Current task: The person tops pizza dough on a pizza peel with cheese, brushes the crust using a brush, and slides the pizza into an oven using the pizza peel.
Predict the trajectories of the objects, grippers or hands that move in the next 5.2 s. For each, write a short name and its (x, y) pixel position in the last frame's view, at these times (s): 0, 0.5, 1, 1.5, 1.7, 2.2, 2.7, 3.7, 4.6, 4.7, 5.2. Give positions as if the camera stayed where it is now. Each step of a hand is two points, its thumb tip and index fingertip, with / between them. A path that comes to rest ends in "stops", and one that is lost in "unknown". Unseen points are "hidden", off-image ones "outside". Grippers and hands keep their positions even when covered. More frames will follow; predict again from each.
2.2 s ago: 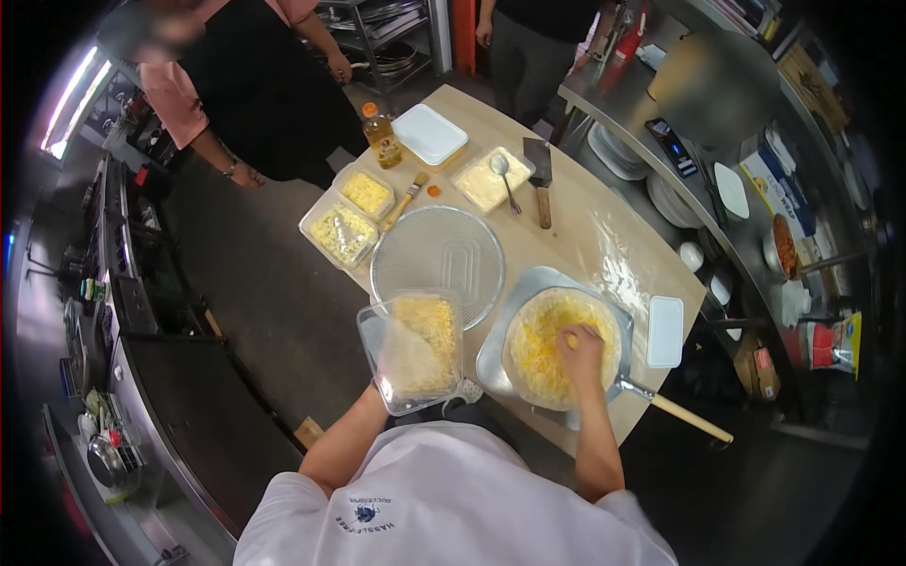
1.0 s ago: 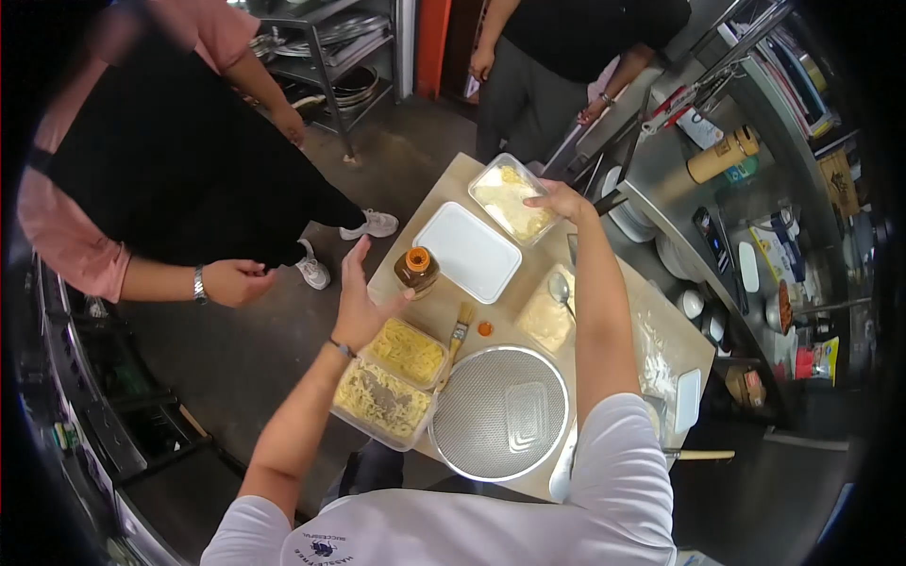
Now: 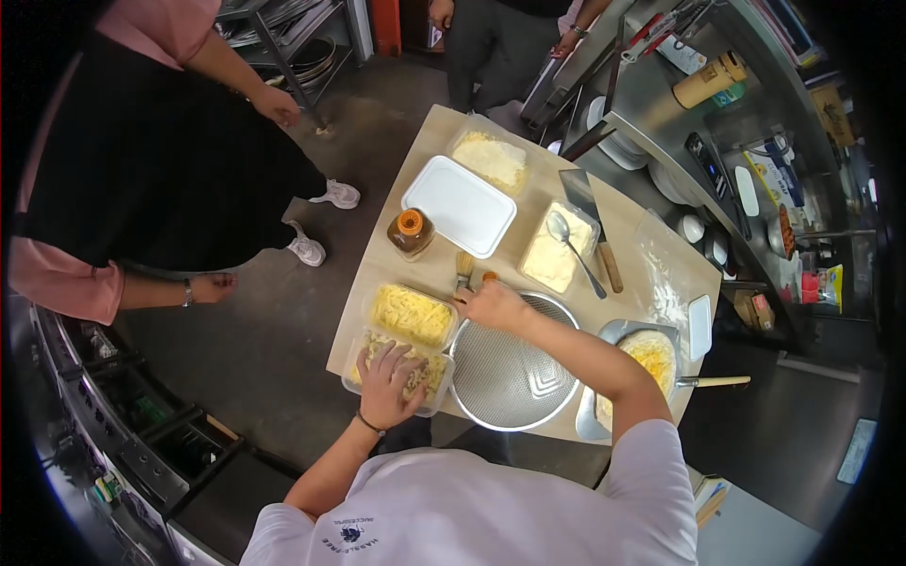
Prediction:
wooden-handled pastry brush: (463, 283) (464, 300) (525, 392) (564, 439) (579, 446) (614, 441) (500, 367) (338, 376) (604, 411) (654, 418) (670, 392)
small orange bottle cap: (490, 277) (490, 277) (490, 277) (489, 279) (485, 276) (497, 314) (519, 385) (497, 392) (514, 393) (515, 393) (522, 380)
left hand: (420, 380)/(416, 363) (376, 339)/(385, 329) (437, 349)/(434, 325) (504, 289)/(495, 264) (500, 285)/(492, 268) (513, 318)/(506, 304) (523, 393)/(524, 375) (505, 397)/(504, 382) (516, 410)/(517, 393) (525, 401)/(525, 388) (534, 384)/(529, 374)
right hand: (465, 307)/(460, 300) (478, 311)/(468, 308) (522, 403)/(527, 393) (565, 448)/(570, 442) (582, 453)/(585, 447) (614, 450)/(619, 442) (522, 366)/(510, 350) (339, 376)/(340, 371) (597, 442)/(597, 425) (642, 431)/(643, 417) (670, 400)/(671, 393)

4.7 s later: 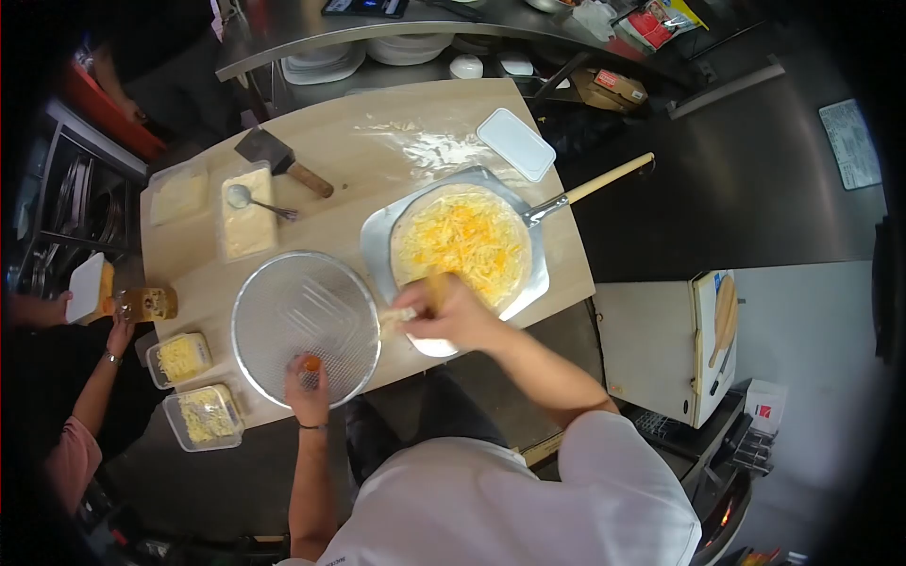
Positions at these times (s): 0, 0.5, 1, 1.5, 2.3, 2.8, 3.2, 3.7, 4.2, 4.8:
wooden-handled pastry brush: (433, 294) (525, 233) (508, 212) (504, 207) (521, 250) (483, 298) (465, 312) (441, 311) (410, 268) (465, 235)
small orange bottle cap: (310, 364) (312, 342) (369, 346) (401, 344) (405, 350) (403, 350) (393, 355) (386, 358) (383, 359) (377, 357)
left hand: (322, 366)/(305, 355) (312, 344)/(292, 341) (369, 356)/(351, 348) (401, 356)/(386, 347) (406, 361)/(390, 354) (407, 360)/(391, 351) (400, 362)/(382, 356) (396, 364)/(378, 358) (395, 364)/(378, 359) (391, 361)/(368, 354)
right hand: (397, 329)/(393, 309) (526, 243)/(525, 234) (512, 220)/(507, 212) (506, 214)/(502, 205) (519, 258)/(519, 249) (488, 304)/(483, 290) (477, 314)/(463, 302) (454, 309)/(443, 302) (427, 270)/(416, 260) (450, 242)/(450, 239)

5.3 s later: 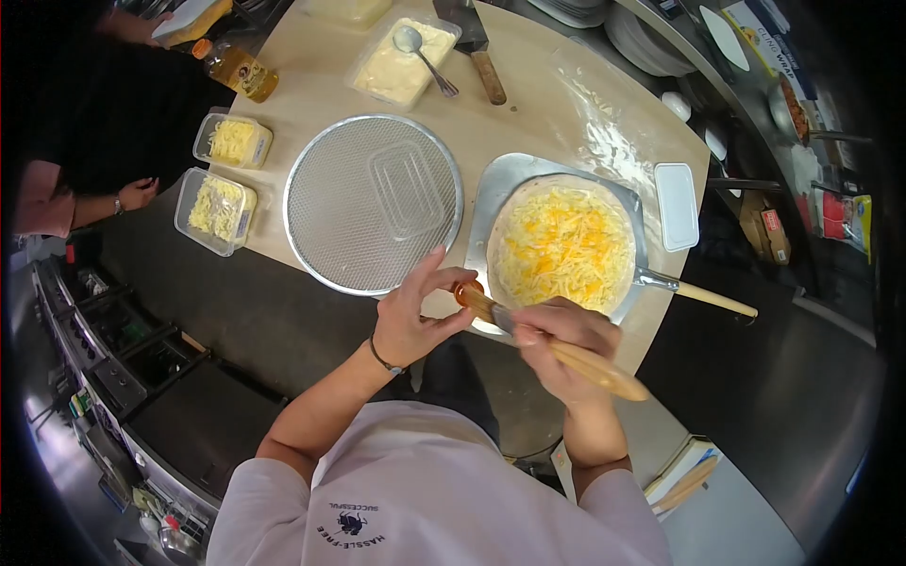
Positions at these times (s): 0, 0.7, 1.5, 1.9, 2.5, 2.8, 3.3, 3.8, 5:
wooden-handled pastry brush: (549, 342) (614, 352) (602, 362) (645, 344) (669, 289) (674, 268) (667, 259) (671, 238) (623, 182)
small orange bottle cap: (466, 291) (481, 299) (516, 318) (534, 319) (549, 311) (554, 309) (553, 303) (542, 300) (495, 290)
left hand: (473, 310)/(441, 242) (486, 312)/(448, 238) (513, 332)/(508, 263) (527, 332)/(527, 263) (538, 328)/(541, 257) (546, 325)/(545, 253) (546, 322)/(545, 249) (537, 320)/(529, 245) (494, 307)/(466, 234)
right hand: (501, 335)/(521, 313) (614, 342)/(613, 339) (593, 351)/(596, 347) (639, 331)/(642, 328) (664, 276)/(666, 274) (669, 253)/(667, 255) (657, 245)/(658, 246) (660, 223)/(659, 225) (604, 172)/(606, 173)

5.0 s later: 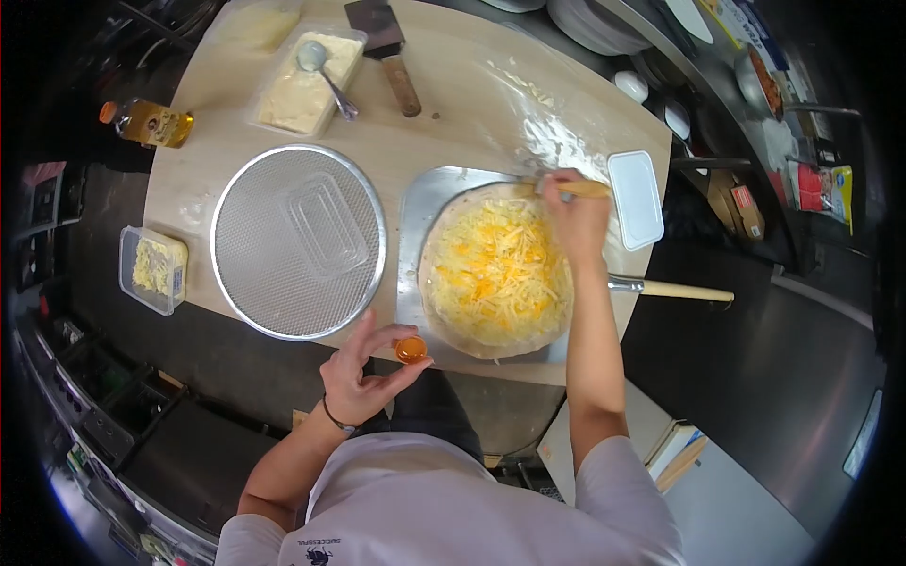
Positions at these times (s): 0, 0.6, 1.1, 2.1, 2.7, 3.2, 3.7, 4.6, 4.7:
wooden-handled pastry brush: (566, 188) (440, 427) (575, 295) (455, 340) (541, 381) (610, 351) (609, 380) (479, 345) (484, 355)
small orange bottle cap: (411, 348) (396, 341) (388, 350) (362, 372) (400, 371) (449, 374) (456, 370) (403, 366) (389, 365)
left hand: (419, 360)/(364, 298) (412, 357)/(353, 286) (411, 357)/(342, 286) (384, 374)/(318, 312) (411, 373)/(357, 312) (443, 377)/(400, 312) (447, 374)/(408, 311) (412, 370)/(356, 306) (401, 366)/(339, 303)
right hand: (543, 180)/(546, 180) (442, 387)/(442, 385) (555, 265)/(560, 262) (444, 327)/(450, 328) (518, 365)/(520, 362) (603, 336)/(604, 332) (601, 363)/(602, 360) (461, 334)/(468, 332) (463, 339)/(472, 340)

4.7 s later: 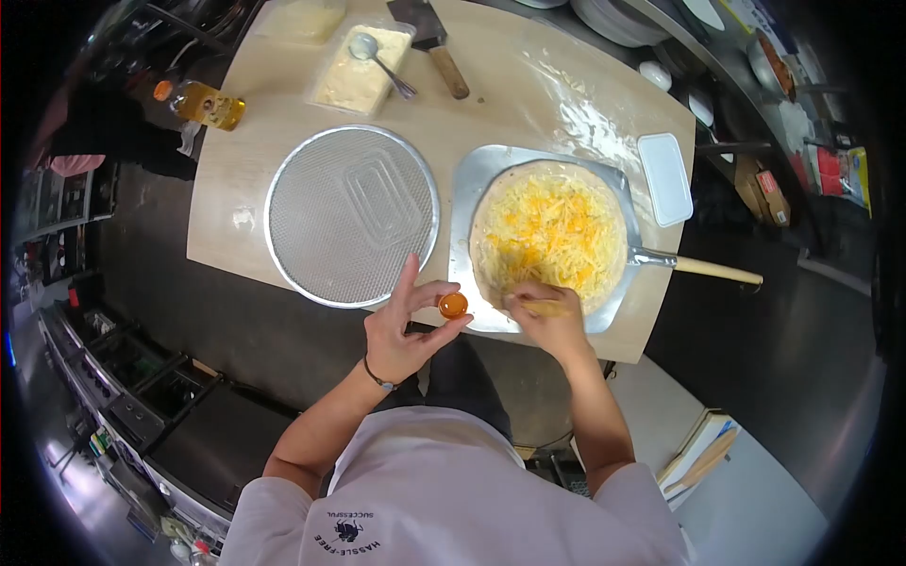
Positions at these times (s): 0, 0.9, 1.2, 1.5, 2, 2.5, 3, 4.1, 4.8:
wooden-handled pastry brush: (535, 306) (513, 300) (566, 290) (339, 182) (256, 160) (259, 181) stops
small orange bottle cap: (452, 304) (398, 286) (378, 279) (263, 208) (227, 174) (221, 177) hidden hidden hidden
right hand: (513, 298)/(521, 298) (505, 291)/(509, 289) (543, 277)/(545, 273) (332, 198)/(314, 181) (248, 176)/(253, 168) (425, 345)/(428, 319) (638, 362)/(647, 350) (627, 360)/(623, 358) (472, 388)/(473, 385)

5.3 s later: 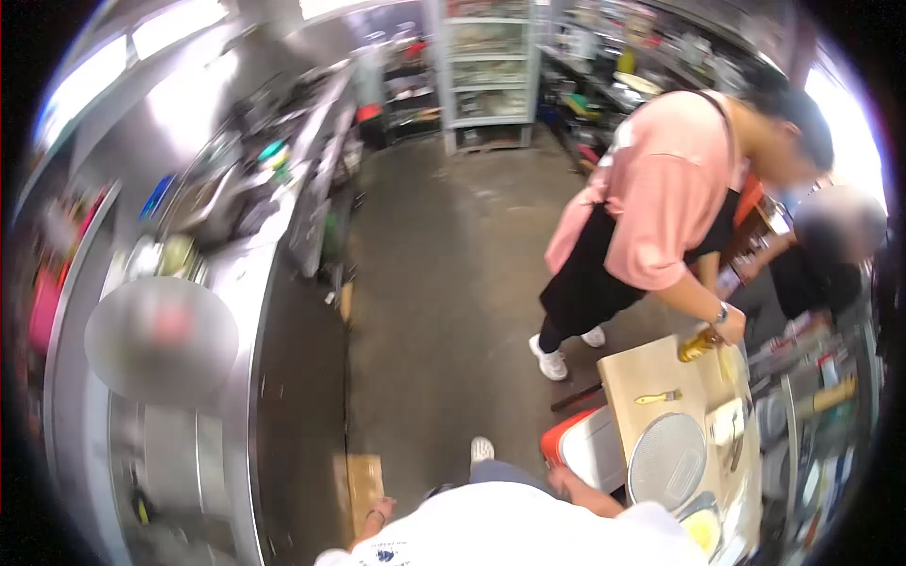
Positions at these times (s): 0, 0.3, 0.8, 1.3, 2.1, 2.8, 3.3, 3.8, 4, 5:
white paper towel: hidden hidden hidden hidden hidden hidden (692, 47) (634, 59) (586, 51) (451, 102)
clear plastic box lid: hidden hidden (738, 78) (738, 78) (735, 73) (734, 60) (727, 65) (691, 41) hidden hidden
blue and white baseball cap: hidden (733, 66) (733, 66) (733, 66) (731, 63) (729, 55) (731, 58) (691, 35) hidden hidden
left hand: (399, 503)/(396, 502) (381, 356)/(378, 354) (437, 194)/(434, 195) (567, 126)/(567, 126) (696, 78)/(699, 79) (736, 94)/(742, 99) (675, 37)/(683, 35) (627, 53)/(630, 56) (584, 47)/(581, 46) (446, 106)/(444, 109)
right hand: (551, 485)/(552, 487) (497, 310)/(496, 311) (519, 194)/(518, 196) (646, 120)/(649, 123) (743, 80)/(744, 75) (742, 65)/(746, 65) (736, 73)/(741, 70) (637, 56)/(637, 47) (583, 49)/(582, 43) (448, 100)/(443, 101)

